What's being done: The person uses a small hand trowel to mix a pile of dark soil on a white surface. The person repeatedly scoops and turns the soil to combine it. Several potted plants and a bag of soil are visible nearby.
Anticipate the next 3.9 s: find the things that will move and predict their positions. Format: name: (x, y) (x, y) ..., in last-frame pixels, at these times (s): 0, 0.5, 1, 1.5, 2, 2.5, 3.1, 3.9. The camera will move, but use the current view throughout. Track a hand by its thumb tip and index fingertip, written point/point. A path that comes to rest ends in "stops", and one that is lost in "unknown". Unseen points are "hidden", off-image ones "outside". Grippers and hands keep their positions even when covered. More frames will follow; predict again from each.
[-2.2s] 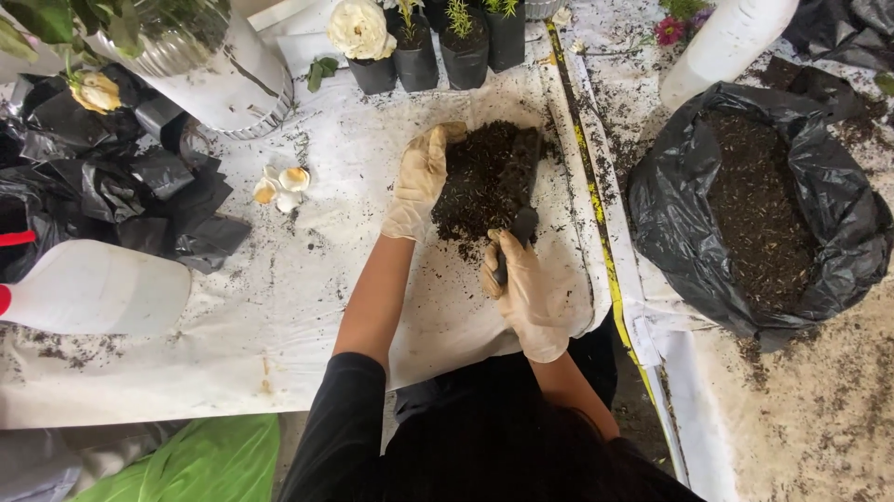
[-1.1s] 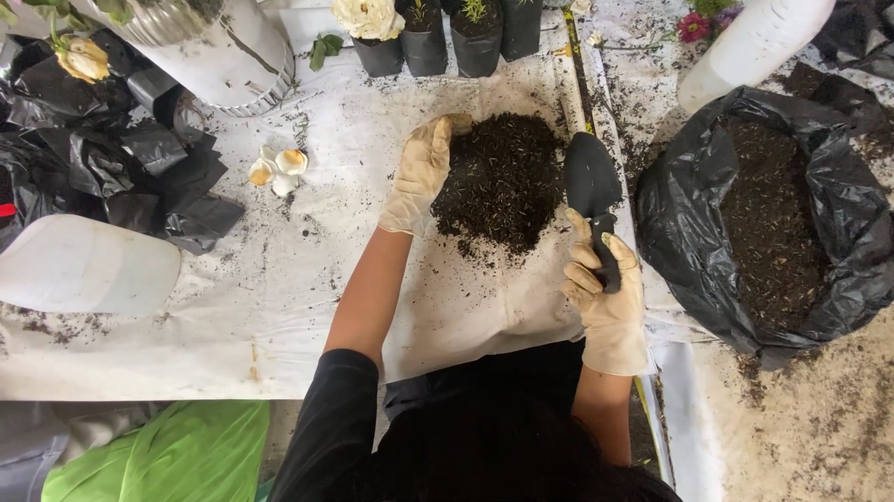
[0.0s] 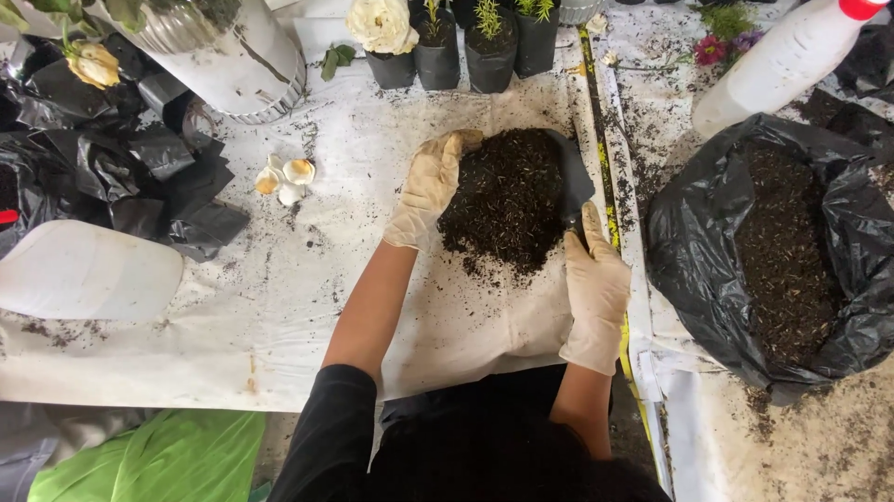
black hand trowel: (574, 192) (555, 196) (613, 188) (606, 195) (563, 178) (545, 181) (554, 190) (538, 203)
left hand: (463, 135)/(443, 135) (458, 135)/(444, 136) (462, 128)/(453, 130) (464, 128)/(461, 134) (455, 124)/(460, 125) (460, 138)/(463, 135) (457, 138)/(466, 144) (447, 130)/(449, 106)
right hand: (579, 225)/(580, 214) (590, 235)/(595, 221) (616, 245)/(623, 230) (611, 238)/(622, 223) (572, 228)/(578, 212) (558, 242)/(575, 221) (570, 239)/(581, 218) (566, 242)/(587, 235)

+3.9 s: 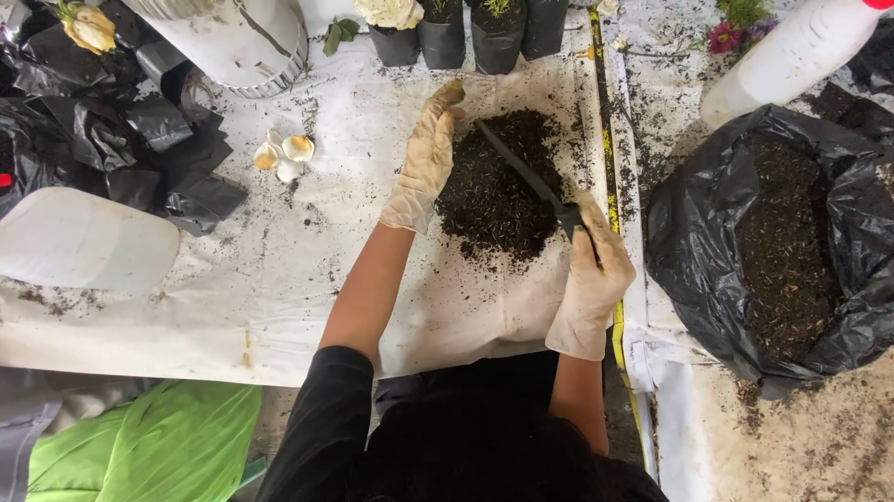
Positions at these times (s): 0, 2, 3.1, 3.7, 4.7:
black hand trowel: (542, 190) (564, 168) (505, 308) (507, 228) (477, 207)
left hand: (452, 111)/(455, 87) (542, 256)/(531, 215) (455, 331)/(479, 312) (457, 258)/(470, 220) (479, 240)/(459, 228)
right hand: (568, 231)/(590, 224) (583, 246)/(616, 211) (684, 248)/(660, 226) (687, 235)/(671, 214) (657, 234)/(632, 212)

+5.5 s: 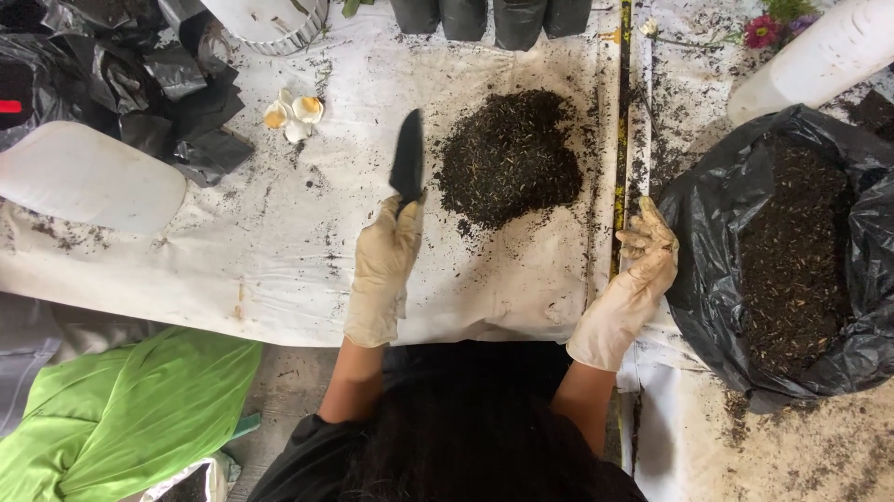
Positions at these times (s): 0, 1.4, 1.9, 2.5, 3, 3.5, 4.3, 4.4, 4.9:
black hand trowel: (407, 174) (469, 188) (499, 192) (442, 252) (477, 221) (521, 190) (548, 169) (554, 166) (555, 153)
pile of dark soil: (510, 158) (510, 158) (510, 158) (510, 158) (502, 154) (514, 141) (509, 138) (507, 139) (507, 130)
left hand: (416, 208)/(415, 206) (471, 245)/(475, 237) (474, 252)/(477, 231) (269, 229)/(236, 117) (413, 89)/(453, 59) (429, 96)/(465, 71) (428, 104)/(456, 83) stops
right hand: (669, 254)/(663, 249) (579, 248)/(564, 234) (498, 272)/(499, 258) (490, 290)/(493, 260) (517, 257)/(524, 236) (551, 237)/(555, 210) (563, 221)/(571, 194) (572, 222)/(579, 196) (576, 204)/(580, 190)

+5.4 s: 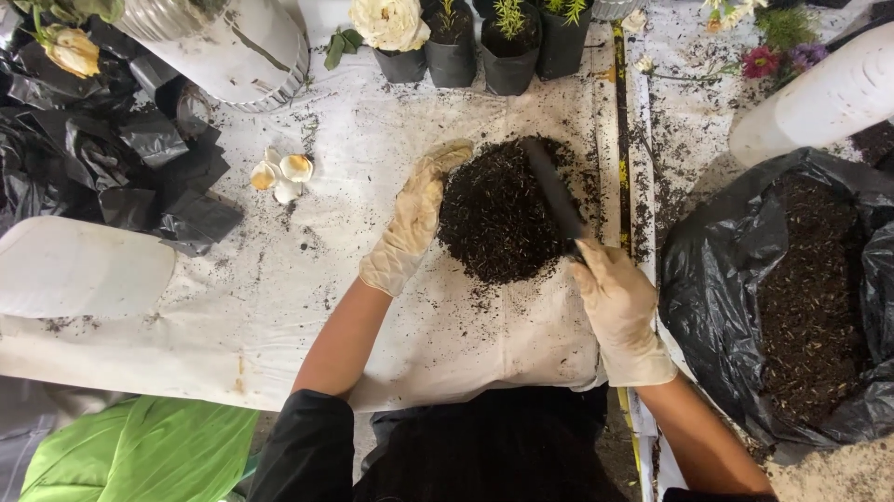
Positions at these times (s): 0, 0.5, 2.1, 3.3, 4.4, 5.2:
black hand trowel: (560, 206) (555, 209) (518, 239) (555, 216) (574, 166) (538, 199)
left hand: (415, 164)/(437, 145) (410, 174)/(424, 158) (432, 193)/(430, 160) (438, 195)/(445, 153) (417, 166)/(446, 148) (434, 181)/(456, 168)
right hand: (583, 267)/(589, 257) (573, 266)/(576, 240) (557, 298)/(556, 264) (576, 279)/(584, 260) (602, 196)/(612, 184) (579, 261)/(556, 230)

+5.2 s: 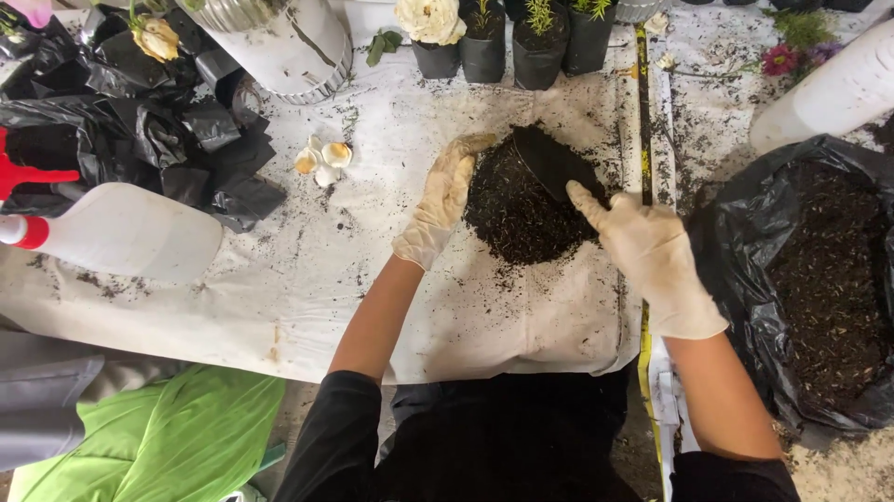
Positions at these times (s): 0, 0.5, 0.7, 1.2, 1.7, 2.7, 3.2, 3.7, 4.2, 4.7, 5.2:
black hand trowel: (563, 174) (557, 202) (562, 206) (624, 225) (655, 244) (683, 340) (644, 237) (645, 242) (640, 232) (647, 226) (646, 227)
left hand: (465, 156)/(486, 146) (466, 155)/(489, 143) (464, 158)/(483, 142) (451, 159)/(468, 132) (458, 156)/(456, 133) (455, 164)/(488, 153) (454, 159)/(480, 146) (450, 159)/(487, 146) (451, 144)/(491, 135) stops
right hand: (602, 233)/(579, 205) (584, 267)/(546, 226) (600, 266)/(559, 216) (631, 298)/(644, 238) (632, 325)/(666, 268) (681, 414)/(675, 382) (624, 316)/(660, 261) (627, 303)/(656, 265) (634, 290)/(649, 249) (647, 278)/(662, 244) (653, 280)/(666, 252)

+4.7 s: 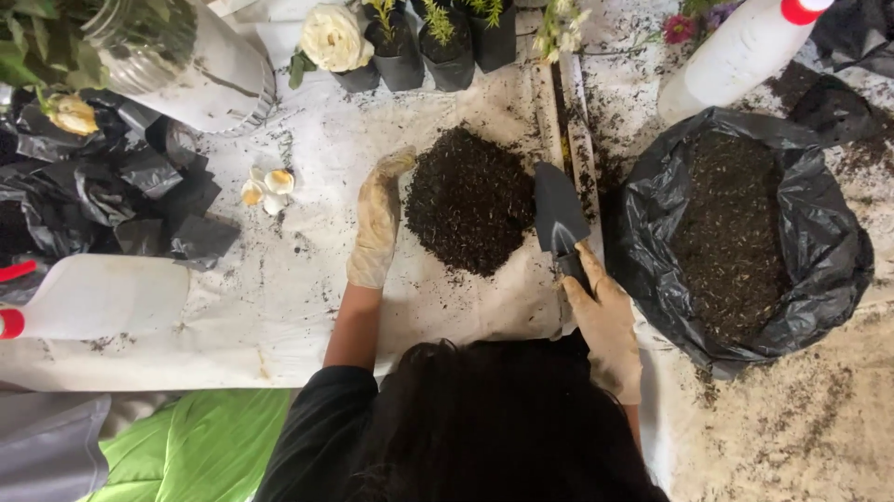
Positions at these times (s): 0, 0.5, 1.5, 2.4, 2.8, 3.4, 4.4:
black hand trowel: (560, 227) (562, 227) (511, 232) (470, 250) (497, 226) (492, 223) (745, 276)
right hand: (564, 275)/(576, 240) (568, 277)/(580, 247) (530, 287)/(525, 252) (503, 289)/(502, 266) (534, 264)/(529, 253) (529, 273)/(533, 249) (779, 338)/(799, 368)

